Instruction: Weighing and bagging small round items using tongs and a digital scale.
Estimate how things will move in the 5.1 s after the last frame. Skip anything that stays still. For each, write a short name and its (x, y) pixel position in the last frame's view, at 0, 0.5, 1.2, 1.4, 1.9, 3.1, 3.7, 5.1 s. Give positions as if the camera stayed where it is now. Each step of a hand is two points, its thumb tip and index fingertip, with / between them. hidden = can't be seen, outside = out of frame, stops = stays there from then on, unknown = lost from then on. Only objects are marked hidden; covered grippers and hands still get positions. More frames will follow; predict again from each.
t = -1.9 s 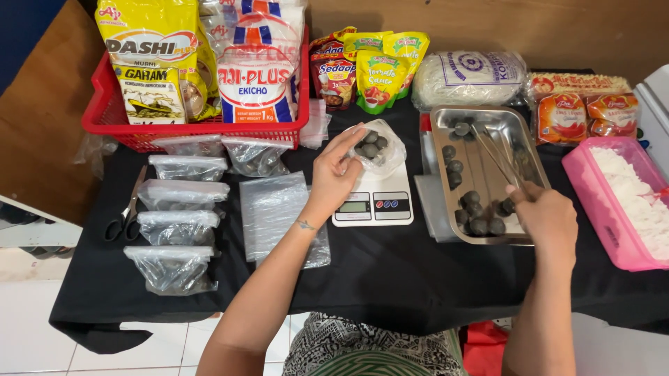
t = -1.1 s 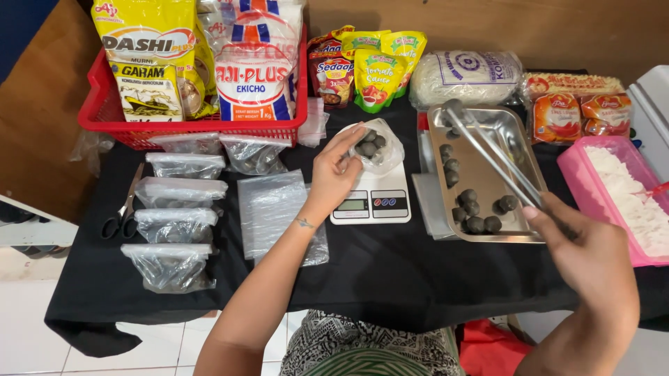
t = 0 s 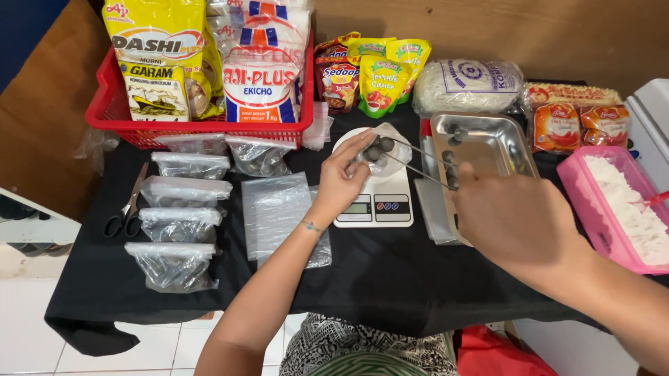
metal tongs: (423, 165) (416, 162) (421, 159) (427, 157) (476, 160) (490, 170) stops
right hand: (464, 195)/(478, 189) (468, 168)/(473, 191) (485, 166)/(485, 182) (501, 175)/(488, 172) (521, 188)/(535, 157) (507, 198)/(515, 194) (502, 188)/(515, 184) (501, 188)/(516, 185)

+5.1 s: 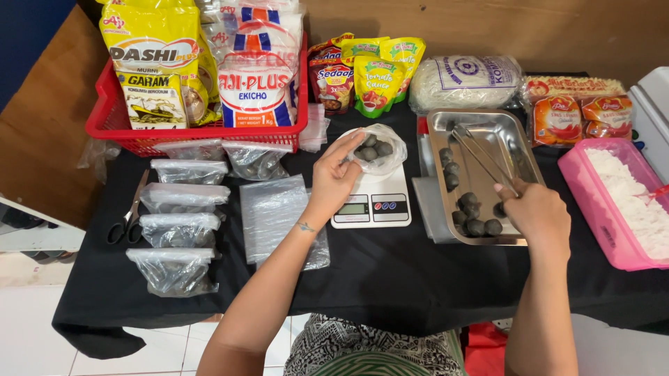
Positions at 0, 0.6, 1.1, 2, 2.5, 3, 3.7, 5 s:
metal tongs: (487, 163) (507, 161) (534, 168) (548, 165) (549, 164) (541, 166) (535, 166) (532, 166)
small dark ball: (457, 135) (477, 125) (498, 115) (505, 101) (504, 102) (495, 100) (486, 102) (484, 101)
right hand: (499, 185)/(515, 181) (520, 187)/(528, 180) (550, 199)/(569, 194) (566, 205)/(586, 195) (566, 203)/(586, 195) (561, 207)/(582, 193) (562, 213)/(581, 197) (556, 209)/(576, 195)

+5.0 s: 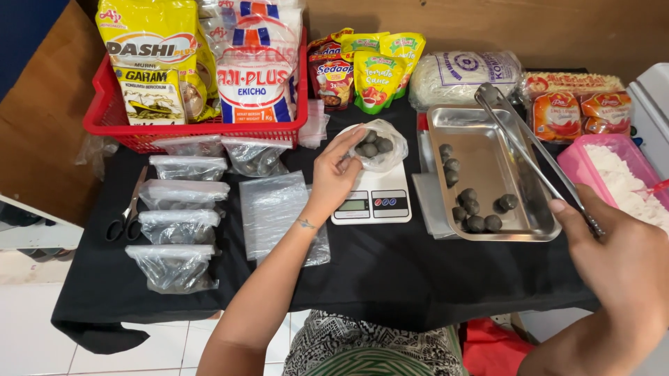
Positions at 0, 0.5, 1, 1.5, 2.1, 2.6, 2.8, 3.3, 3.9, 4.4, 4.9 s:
metal tongs: (538, 159) (529, 148) (496, 138) (469, 149) (500, 147) (496, 163) (492, 166) (506, 164) stops
clear plastic bag of dark balls: (378, 146) (378, 147) (379, 145) (379, 145) (379, 145) (380, 144) (379, 144) (376, 139) (367, 127) (372, 111) (378, 121)
small dark ball: (487, 95) (482, 89) (466, 97) (442, 127) stops
left hand: (357, 159)/(367, 132) (357, 158)/(367, 131) (358, 158)/(367, 130) (359, 157)/(367, 129) (359, 157)/(367, 129) (360, 156)/(368, 129) (360, 156)/(368, 128) (356, 150)/(361, 120) (353, 108)/(360, 83) (359, 107)/(367, 75) (363, 98)/(366, 95)
right hand: (559, 203)/(578, 190) (554, 193)/(573, 183) (524, 171)/(532, 164) (492, 174)/(499, 176) (514, 174)/(526, 181) (500, 188)/(521, 193) (498, 190)/(520, 194) (485, 176)/(524, 153) (383, 119)/(383, 93) (394, 91)/(394, 69) (404, 100)/(407, 91)

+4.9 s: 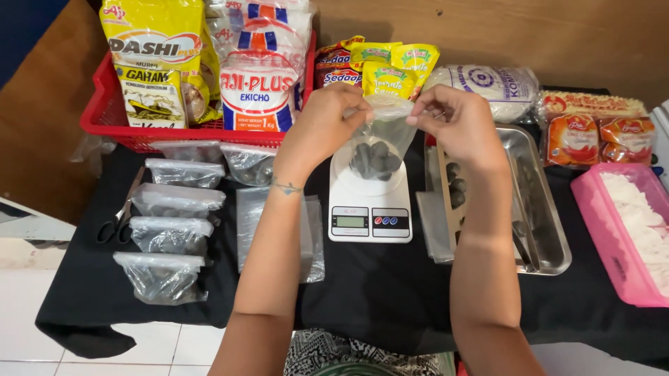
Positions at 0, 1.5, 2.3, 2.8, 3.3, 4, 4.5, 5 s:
clear plastic bag of dark balls: (380, 141) (382, 135) (385, 138) (391, 132) (397, 127) (386, 125) (382, 127) (391, 132)
left hand: (367, 116)/(370, 113) (371, 112)/(376, 87) (368, 95)/(373, 76) (384, 80)/(378, 81) (363, 78)/(370, 75) (363, 75)/(369, 71) (359, 66)/(351, 67) (380, 80)/(372, 81)
right hand: (410, 121)/(414, 112) (427, 105)/(414, 86) (425, 105)/(425, 103) (430, 94)/(441, 82) (460, 90)/(450, 83) (437, 96)/(435, 93) (435, 104)/(430, 70) (443, 100)/(444, 83)

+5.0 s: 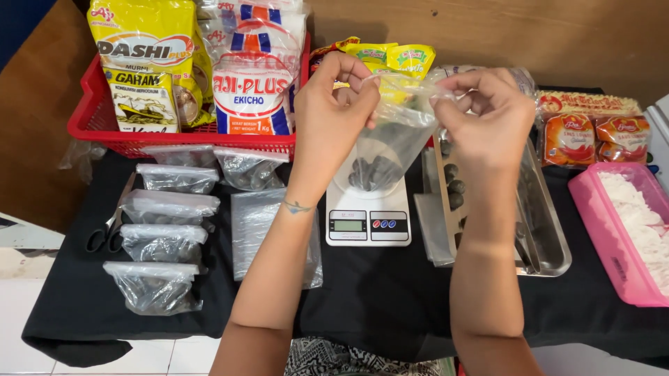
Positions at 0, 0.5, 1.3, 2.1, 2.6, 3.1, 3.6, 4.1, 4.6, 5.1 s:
clear plastic bag of dark balls: (387, 134) (391, 134) (388, 130) (389, 133) (388, 137) (390, 132) (395, 132) (392, 146) (394, 125) (397, 125)
left hand: (375, 81)/(366, 83) (383, 133)/(353, 52) (380, 114)/(382, 106) (388, 78)/(385, 75) (368, 91)/(344, 100) (365, 76)/(381, 67) (362, 66)/(364, 57) (366, 65)/(367, 51) (359, 63)/(367, 51) (379, 164)/(373, 154)
right hand: (438, 101)/(440, 84) (443, 84)/(448, 75) (475, 73)/(486, 58) (441, 103)/(450, 95) (471, 93)/(452, 111) (446, 100)/(456, 97) (468, 75)/(458, 76) (461, 107)/(460, 90) (465, 73)/(464, 66) (472, 68)/(471, 55)

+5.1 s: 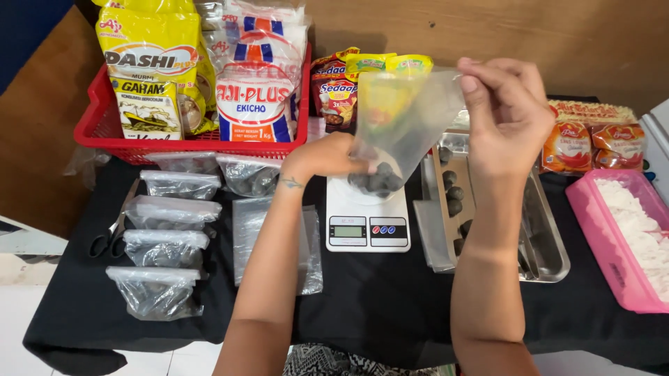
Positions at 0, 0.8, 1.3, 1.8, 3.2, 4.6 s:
clear plastic bag of dark balls: (395, 131) (404, 92) (399, 95) (402, 96) (396, 115) (385, 123)
left hand: (378, 169)/(372, 159) (369, 86)/(369, 84) (371, 81)/(381, 92) (360, 82)/(365, 96) (367, 78)/(359, 83) (346, 75)/(342, 79)
right hand: (465, 76)/(464, 63) (412, 81)/(403, 89) (448, 80)/(424, 89) (463, 79)/(441, 92) (438, 74)/(443, 82) (431, 73)/(445, 82)

